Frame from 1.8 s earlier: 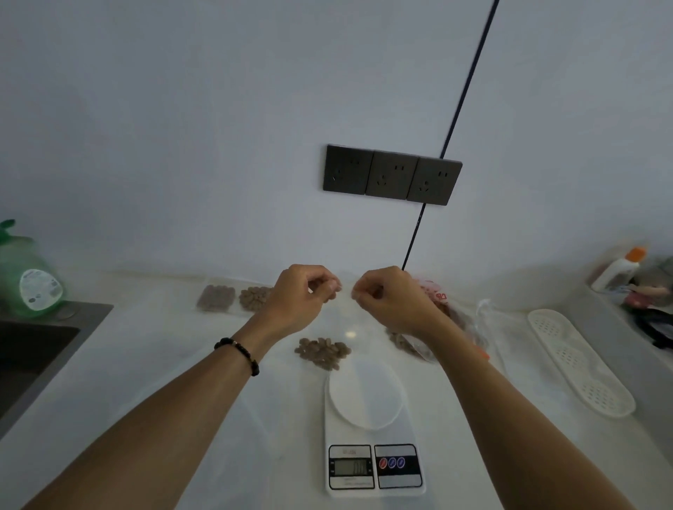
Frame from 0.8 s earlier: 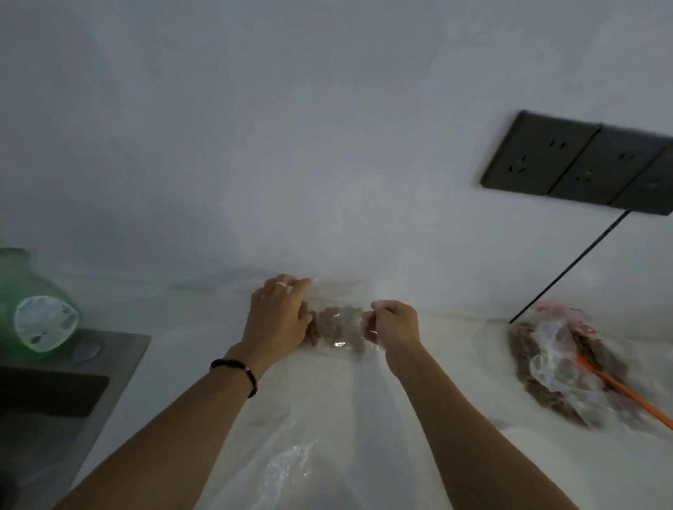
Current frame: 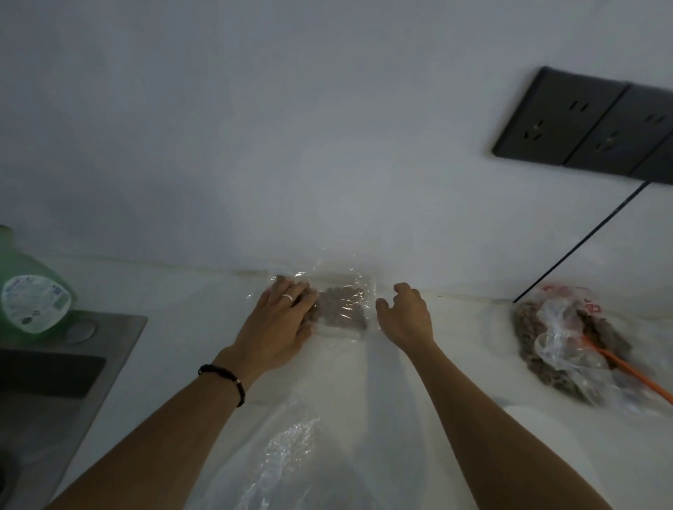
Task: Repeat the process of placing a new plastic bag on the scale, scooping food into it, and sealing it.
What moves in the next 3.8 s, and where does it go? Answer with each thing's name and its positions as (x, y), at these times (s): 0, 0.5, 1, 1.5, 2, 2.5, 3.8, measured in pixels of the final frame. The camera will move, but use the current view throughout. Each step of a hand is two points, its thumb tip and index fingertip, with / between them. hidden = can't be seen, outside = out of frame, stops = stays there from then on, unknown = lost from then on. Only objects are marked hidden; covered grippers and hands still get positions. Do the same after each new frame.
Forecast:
clear zip bag: hidden outside outside outside outside outside (540, 465)
left hand: (310, 323)/(309, 298) (490, 356)/(472, 302) outside outside outside outside (481, 473)/(469, 450)
right hand: (382, 300)/(395, 291) (541, 332)/(560, 290) outside outside outside outside (598, 457)/(601, 428)

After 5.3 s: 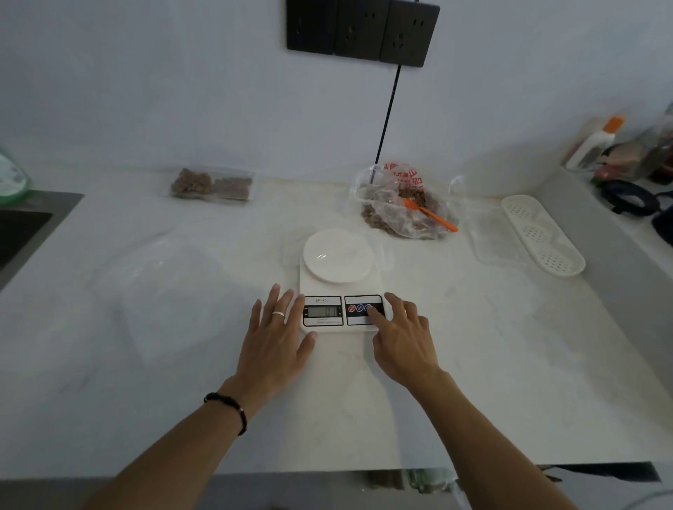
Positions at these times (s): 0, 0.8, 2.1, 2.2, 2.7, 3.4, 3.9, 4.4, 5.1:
clear zip bag: (336, 252) (336, 252) (345, 249) (347, 245) (356, 222) (380, 212) (385, 215) (395, 226) (381, 231)
left hand: (311, 331)/(297, 307) (316, 289)/(302, 262) (389, 260)/(370, 203) (389, 239)/(366, 194) (370, 176)/(373, 183) (404, 226)/(393, 164) (404, 224)/(393, 181) (419, 241)/(418, 201) (407, 242)/(389, 201)
right hand: (381, 333)/(370, 306) (381, 291)/(379, 268) (387, 240)/(382, 235) (392, 229)/(386, 225) (395, 199)/(392, 192) (395, 192)/(394, 194) (414, 198)/(410, 200) (434, 219)/(436, 221) (430, 217)/(421, 221)

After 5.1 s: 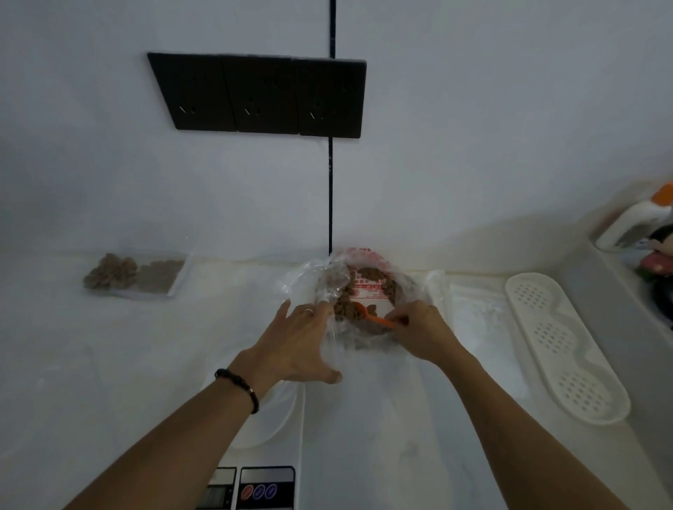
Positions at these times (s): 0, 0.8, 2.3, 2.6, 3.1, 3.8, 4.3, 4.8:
clear zip bag: (326, 342) (329, 326) (319, 328) (320, 328) (326, 322) (320, 325) (317, 332) (309, 333)
orange plastic spoon: (383, 322) (399, 304) (372, 300) (377, 312) (397, 298) (362, 303) (399, 311) (368, 329)
left hand: (345, 377)/(331, 307) (368, 347)/(329, 291) (352, 346)/(319, 289) (351, 347)/(319, 292) (358, 339)/(325, 291) (352, 337)/(321, 282) (345, 351)/(321, 291) (336, 349)/(311, 291)
right hand: (392, 324)/(379, 329) (423, 315)/(403, 311) (383, 307)/(370, 299) (397, 321)/(377, 318) (426, 317)/(406, 307) (401, 298)/(373, 296) (423, 317)/(405, 315) (390, 335)/(369, 334)

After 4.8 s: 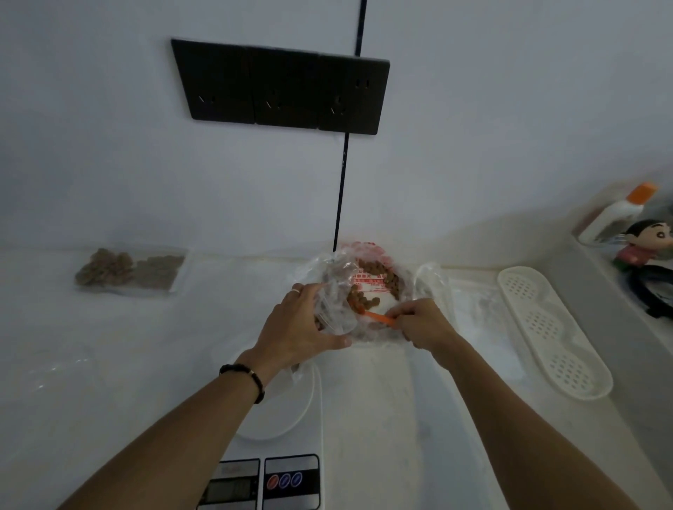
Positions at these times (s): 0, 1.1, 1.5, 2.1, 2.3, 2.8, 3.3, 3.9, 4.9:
clear zip bag: (326, 324) (338, 312) (339, 317) (334, 317) (336, 318) (345, 313) (335, 313) (332, 313) (267, 336)
orange plastic spoon: (382, 319) (372, 291) (387, 283) (375, 312) (377, 312) (404, 294) (363, 293) (400, 298) hidden
left hand: (354, 338)/(324, 284) (373, 318)/(333, 274) (371, 322)/(333, 277) (361, 329)/(323, 279) (361, 330)/(324, 281) (371, 329)/(336, 278) (369, 317)/(326, 269) (372, 325)/(326, 271) (260, 286)/(271, 296)
right hand: (401, 324)/(382, 324) (402, 289)/(381, 290) (418, 285)/(398, 282) (397, 315)/(381, 316) (403, 321)/(387, 318) (435, 312)/(418, 304) (403, 290)/(373, 291) (423, 297)/(411, 299) (320, 279)/(324, 299)

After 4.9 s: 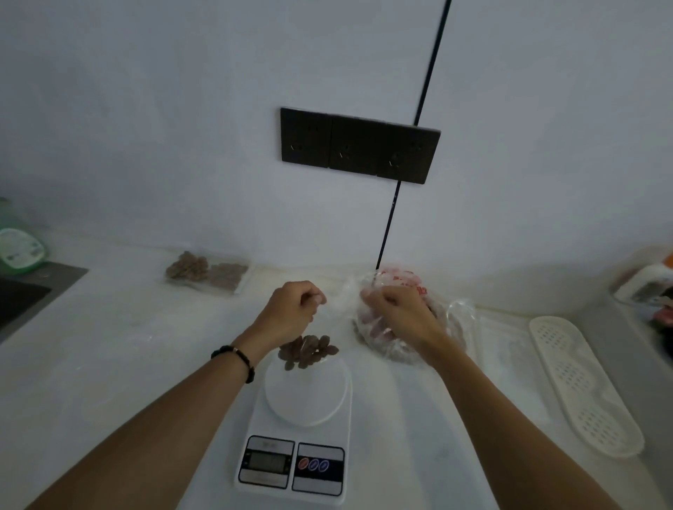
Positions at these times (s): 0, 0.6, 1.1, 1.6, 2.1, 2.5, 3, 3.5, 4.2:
clear zip bag: (320, 331) (331, 372) (317, 396) (317, 396) (317, 396) (351, 371) (347, 354) (349, 348) (349, 326)
left hand: (315, 293)/(323, 303) (315, 346)/(320, 322) (266, 420)/(259, 383) (252, 439)/(246, 384) (309, 390)/(308, 340) (361, 348)/(364, 320) (379, 314)/(381, 319) (376, 299)/(376, 304) (356, 281)/(357, 286)
right hand: (366, 293)/(366, 311) (387, 354)/(396, 344) (360, 398)/(371, 355) (342, 412)/(351, 364) (377, 384)/(393, 347) (400, 370)/(416, 366) (404, 349)/(396, 340) (388, 311)/(395, 332) (382, 294)/(380, 310)

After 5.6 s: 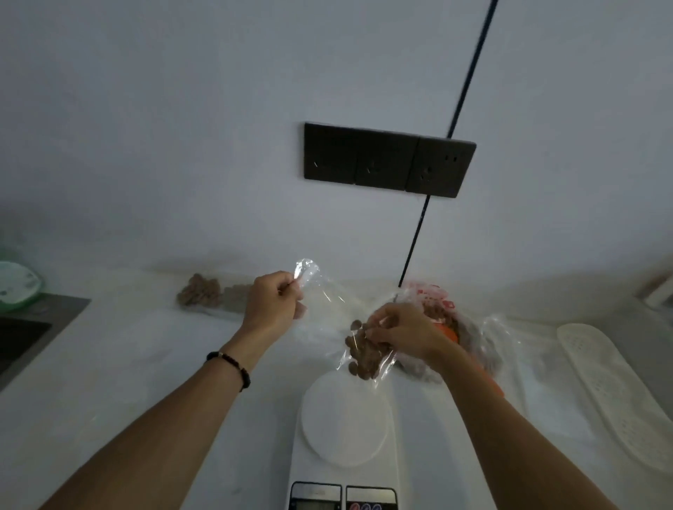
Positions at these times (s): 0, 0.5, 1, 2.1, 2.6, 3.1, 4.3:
clear zip bag: (339, 321) (251, 299) (243, 301) (227, 294) stops
empty clear zip bag: (549, 387) (549, 387) (549, 387) (549, 387) (549, 387) (547, 387) (455, 377)
left hand: (292, 285)/(297, 297) (189, 272)/(180, 279) (217, 306)/(215, 289) (349, 304)/(348, 276) (554, 403)/(546, 361) (552, 406)/(541, 375) (408, 387)/(423, 356)
right hand: (370, 337)/(372, 330) (263, 282)/(271, 272) (243, 288)/(250, 281) (370, 295)/(383, 264) (584, 388)/(598, 363) (566, 416)/(580, 399) (509, 382)/(507, 379)

